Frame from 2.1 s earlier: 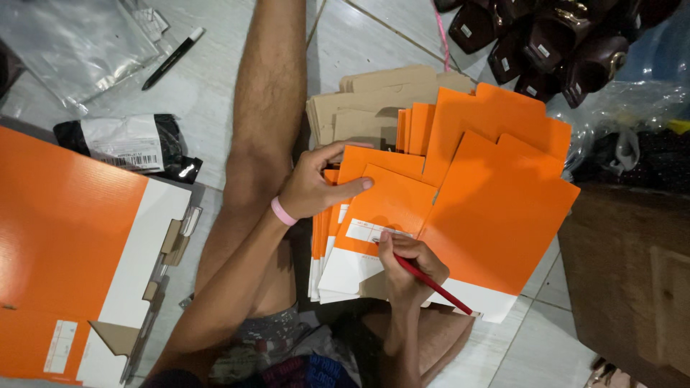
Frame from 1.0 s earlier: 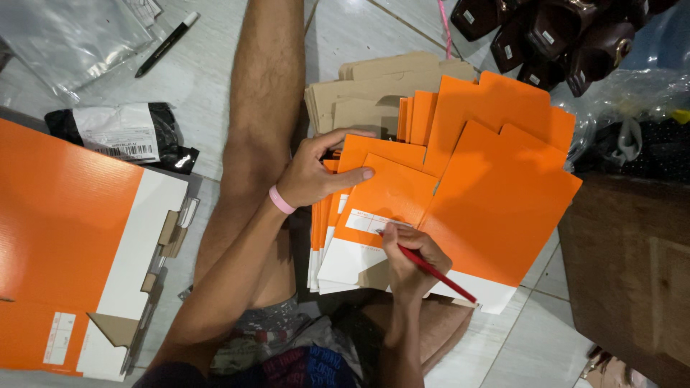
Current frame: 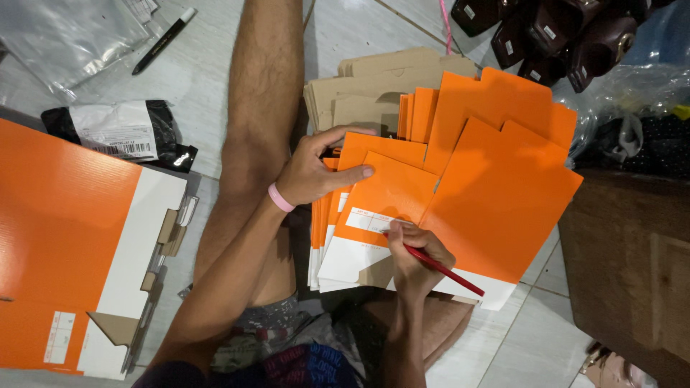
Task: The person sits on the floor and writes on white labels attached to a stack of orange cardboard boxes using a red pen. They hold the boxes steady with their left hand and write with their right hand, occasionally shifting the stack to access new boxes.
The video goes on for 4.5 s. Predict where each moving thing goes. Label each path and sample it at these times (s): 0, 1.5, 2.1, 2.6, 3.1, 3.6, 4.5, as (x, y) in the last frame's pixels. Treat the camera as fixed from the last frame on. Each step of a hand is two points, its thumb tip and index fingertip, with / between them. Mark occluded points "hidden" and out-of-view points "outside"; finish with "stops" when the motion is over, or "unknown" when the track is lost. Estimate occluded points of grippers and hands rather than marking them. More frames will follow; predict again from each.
red pen: (436, 265) (438, 264) (447, 275) (445, 273) (443, 271) (358, 290) (420, 239)
flat orange and white cardboard box: (458, 217) (457, 215) (456, 216) (454, 215) (453, 215) (462, 225) (514, 235)
flat orange and white cardboard box: (445, 133) (447, 133) (447, 133) (447, 134) (445, 136) (442, 148) (445, 160)
left hand: (369, 174)/(373, 136) (367, 173)/(370, 136) (365, 171)/(368, 135) (365, 172)/(368, 134) (364, 170)/(366, 134) (359, 178)/(356, 137) (363, 183)/(370, 141)
right hand: (396, 224)/(399, 242) (395, 223)/(400, 243) (412, 233)/(413, 246) (410, 230)/(411, 246) (409, 229)/(411, 247) (309, 270)/(325, 284) (376, 205)/(383, 221)

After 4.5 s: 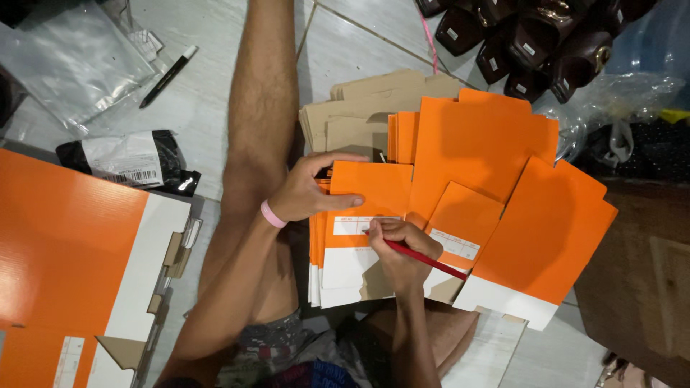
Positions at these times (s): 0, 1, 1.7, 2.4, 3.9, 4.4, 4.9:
red pen: (417, 255) (420, 255) (422, 250) (416, 244) (433, 249) stops
left hand: (358, 203)/(364, 162) (360, 201)/(365, 161) (357, 199)/(362, 162) (353, 193)/(359, 156) (354, 192)/(360, 156) (355, 194)/(361, 157) (351, 188)/(358, 154)
right hand: (373, 224)/(380, 239) (378, 222)/(383, 237) (381, 219)/(387, 236) (373, 217)/(380, 232) (394, 217)/(395, 230) (398, 218)/(401, 232) (395, 220)/(400, 234)

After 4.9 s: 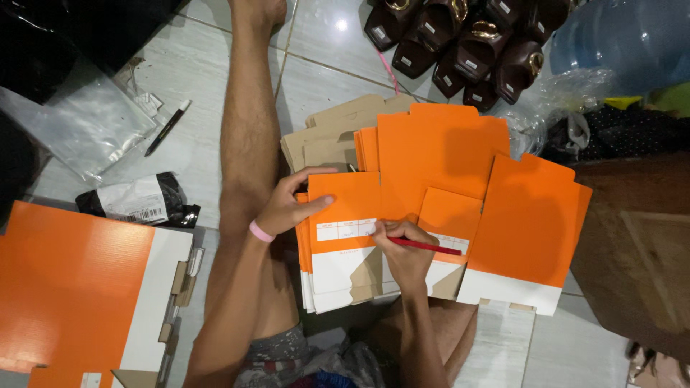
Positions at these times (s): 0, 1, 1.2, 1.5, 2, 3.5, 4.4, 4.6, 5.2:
red pen: (417, 245) (589, 338) (527, 348) (497, 317) (512, 261) hidden (453, 300) (409, 287) (405, 288)
flat orange and white cardboard box: (495, 239) (521, 289) (526, 295) (529, 286) (502, 269) (464, 223) (480, 243) stops
flat orange and white cardboard box: (410, 188) (445, 229) (445, 229) (445, 230) (451, 230) (466, 133) (456, 173) stops
left hand: (332, 200)/(336, 171) (368, 287)/(338, 237) (372, 279)/(341, 222) (376, 252)/(350, 202) (374, 239)/(345, 195) (327, 238)/(320, 207) (333, 228)/(331, 197) (326, 225)/(331, 199) (325, 222)/(334, 199)
right hand: (379, 225)/(385, 238) (607, 313)/(620, 316) (516, 320)/(547, 319) (501, 304)/(529, 277) (502, 257)/(520, 245) (575, 227)/(553, 235) (440, 278)/(433, 264) (379, 269)/(380, 259) (365, 260)/(372, 270)

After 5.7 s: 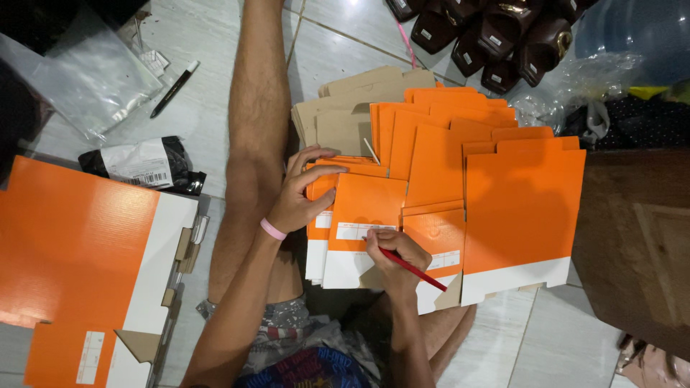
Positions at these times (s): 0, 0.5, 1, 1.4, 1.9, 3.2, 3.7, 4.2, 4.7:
red pen: (406, 265) (409, 264) (411, 262) (412, 263) (412, 263) (419, 260) (429, 270) stops
right hand: (370, 233)/(377, 244) (372, 233)/(377, 243) (374, 235)/(378, 245) (375, 233)/(380, 245) (377, 234)/(382, 247) (379, 233)/(383, 245) (395, 236)/(398, 246) (392, 237)/(394, 245) (395, 235)/(399, 248)

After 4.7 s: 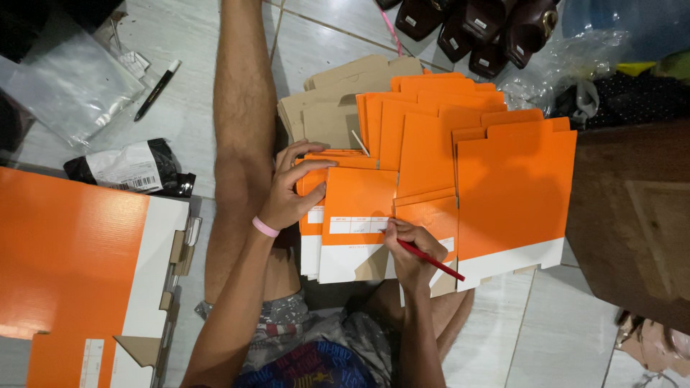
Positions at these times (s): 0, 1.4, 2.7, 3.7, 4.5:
red pen: (425, 257) (387, 232) (391, 234) (398, 232) (404, 232)
left hand: (326, 186)/(332, 165) (334, 181)/(319, 155) stops
right hand: (389, 225)/(394, 237) (348, 209)/(353, 220) (353, 211)/(360, 222) (357, 210)/(365, 223) (361, 212)/(367, 223)

